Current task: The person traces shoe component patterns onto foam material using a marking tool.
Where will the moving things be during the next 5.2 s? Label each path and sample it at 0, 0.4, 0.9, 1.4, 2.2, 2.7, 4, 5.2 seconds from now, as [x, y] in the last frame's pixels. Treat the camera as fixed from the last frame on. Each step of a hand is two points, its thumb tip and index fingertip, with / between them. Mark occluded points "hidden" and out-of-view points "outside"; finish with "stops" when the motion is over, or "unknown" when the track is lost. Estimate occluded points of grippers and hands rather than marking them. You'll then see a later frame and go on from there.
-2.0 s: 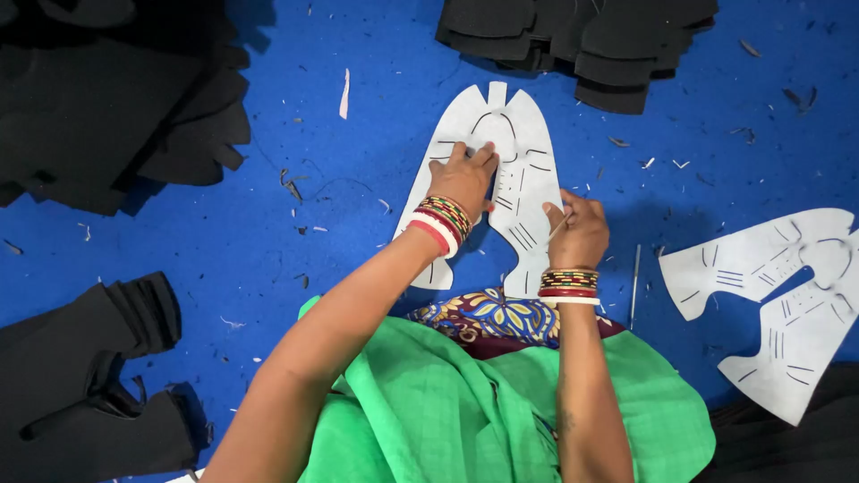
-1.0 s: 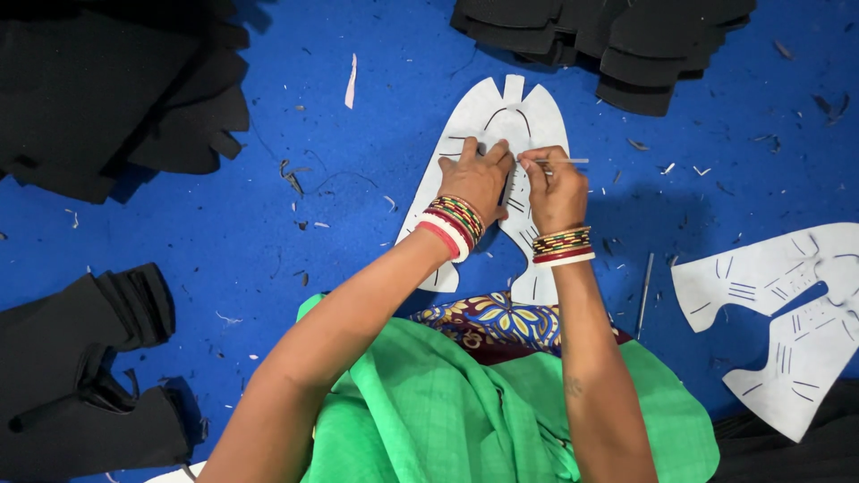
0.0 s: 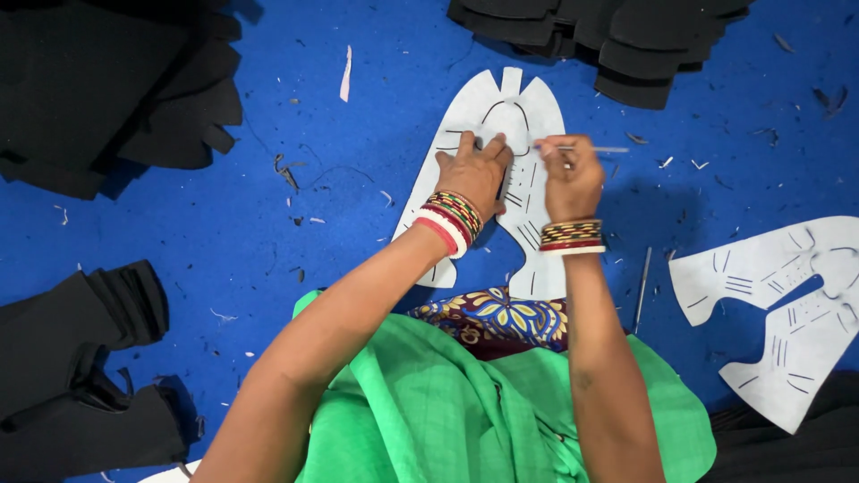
white shoe pattern template: [511, 161] [510, 162] [511, 162] [511, 165] [511, 167] [504, 167] [494, 169] [483, 169]
thin silver marking pen: [585, 149] [583, 144] [592, 140] [571, 113] [563, 122] [516, 109] [561, 125] [480, 110]
left hand: [499, 211]/[507, 151] [497, 211]/[507, 152] [497, 211]/[507, 150] [500, 215]/[506, 156] [499, 214]/[505, 153] [498, 210]/[499, 163] [442, 232]/[443, 203] [445, 220]/[457, 168]
right hand: [546, 144]/[550, 143] [552, 140]/[556, 142] [561, 139]/[564, 142] [533, 113]/[540, 114] [530, 120]/[533, 121] [489, 121]/[489, 116] [520, 115]/[524, 111] [454, 123]/[457, 120]

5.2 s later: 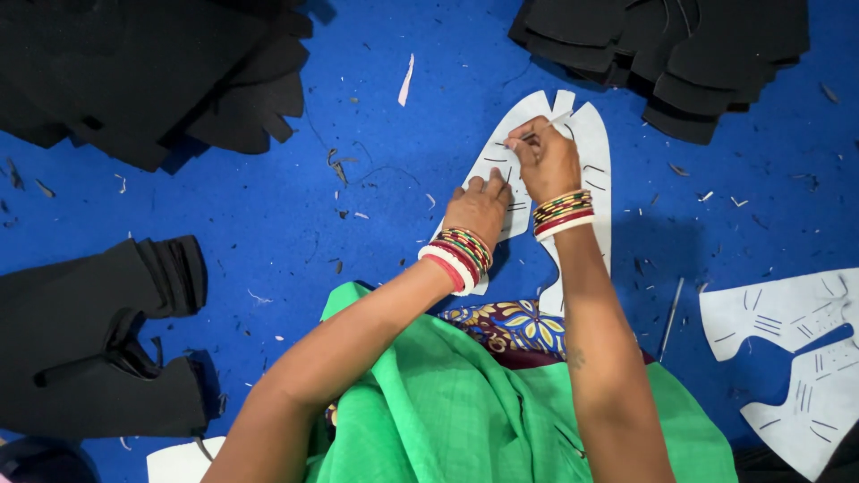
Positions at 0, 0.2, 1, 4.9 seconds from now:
thin silver marking pen: [540, 130] [537, 131] [599, 193] hidden
left hand: [486, 232]/[504, 183] [487, 228]/[501, 182] [483, 212]/[506, 184] [495, 141]/[492, 72]
right hand: [512, 140]/[515, 137] [507, 137]/[511, 135] [602, 181]/[600, 174] unknown

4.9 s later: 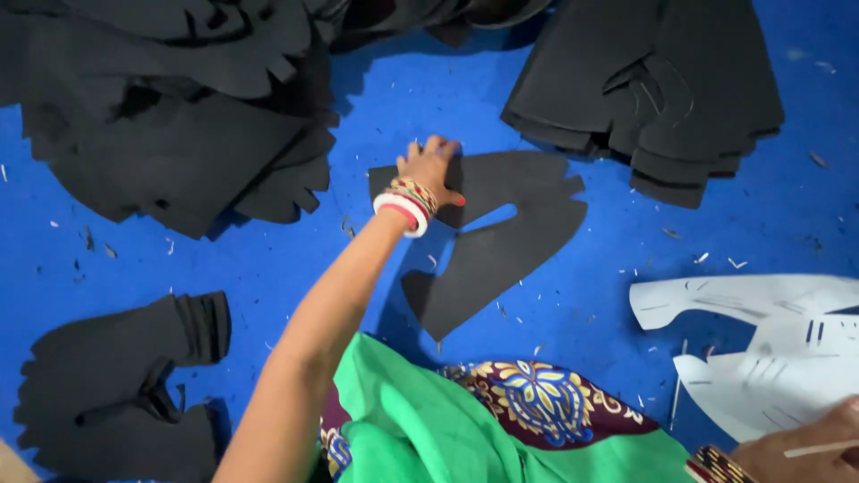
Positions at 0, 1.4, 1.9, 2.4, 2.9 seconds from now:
white shoe pattern template: hidden hidden [502, 250] [462, 227] [464, 224]
thin silver marking pen: hidden hidden [649, 376] [519, 265] [508, 265]
black foam shoe upper: [494, 228] [477, 225] [369, 274] [456, 262] [455, 263]
left hand: [462, 199]/[457, 143] [410, 194]/[412, 177] [384, 217]/[382, 203] [399, 234]/[403, 209] [399, 232]/[391, 205]

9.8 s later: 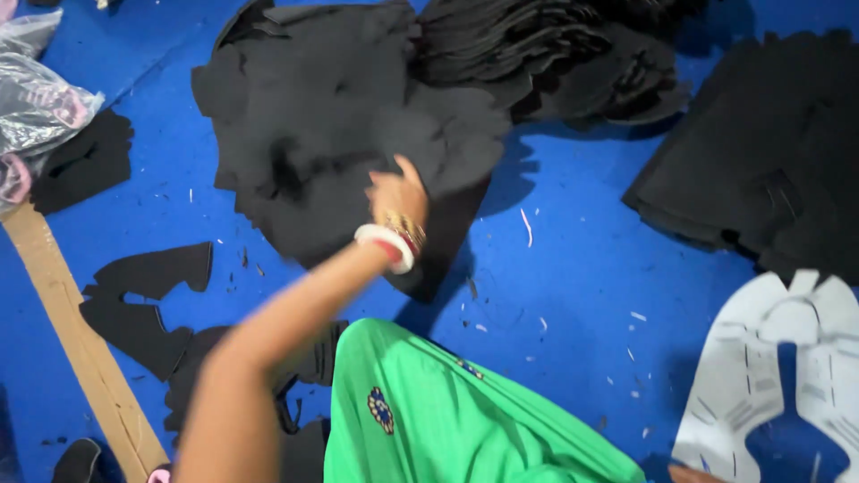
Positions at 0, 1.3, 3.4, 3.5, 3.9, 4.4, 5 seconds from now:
white shoe pattern template: [781, 369] [807, 408] [806, 393] [786, 400] [704, 366] outside [627, 341]
thin silver marking pen: hidden outside outside outside outside outside [733, 423]
black foam shoe upper: [429, 141] [610, 304] [599, 333] [599, 333] [599, 333] [644, 344] [635, 380]
left hand: [403, 187]/[393, 154] [640, 337]/[634, 290] unknown
right hand: [675, 457]/[672, 437] outside outside outside outside/[850, 462] outside [706, 395]/[716, 373]

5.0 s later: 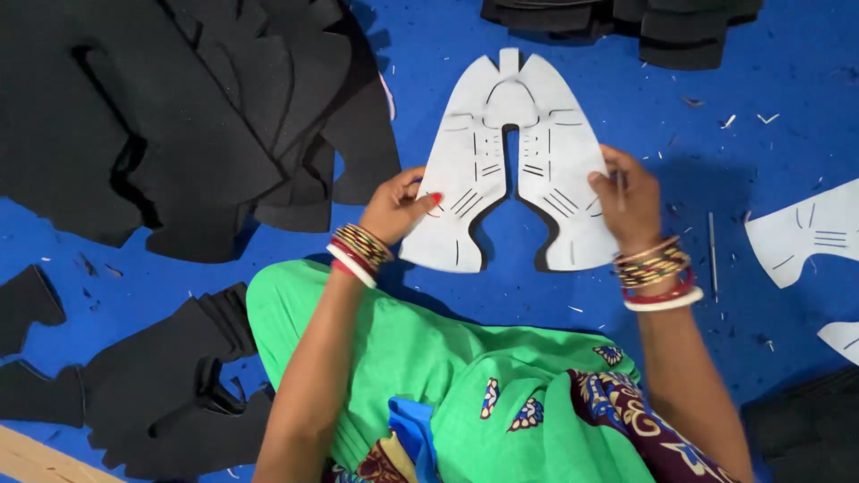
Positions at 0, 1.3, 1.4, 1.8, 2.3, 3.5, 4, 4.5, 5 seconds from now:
thin silver marking pen: [620, 190] [577, 194] [576, 192] [577, 193] [577, 196] [581, 217] [535, 261] [613, 215] [576, 117]
black foam shoe upper: [517, 195] [529, 192] [536, 197] [541, 196] [545, 205] hidden hidden hidden hidden
left hand: [433, 190]/[442, 178] [442, 201]/[431, 157] [441, 200]/[429, 157] [443, 197]/[431, 157] [446, 187]/[445, 135] [522, 160]/[510, 112] [526, 184]/[510, 108] [522, 185]/[509, 104] [527, 193]/[510, 106]
right hand: [592, 177]/[596, 151] [576, 176]/[598, 148] [575, 176]/[598, 148] [573, 179]/[595, 151] [571, 185]/[594, 157] [525, 253]/[572, 209] [526, 247]/[543, 226] [579, 201]/[570, 192] [541, 126]/[545, 121]

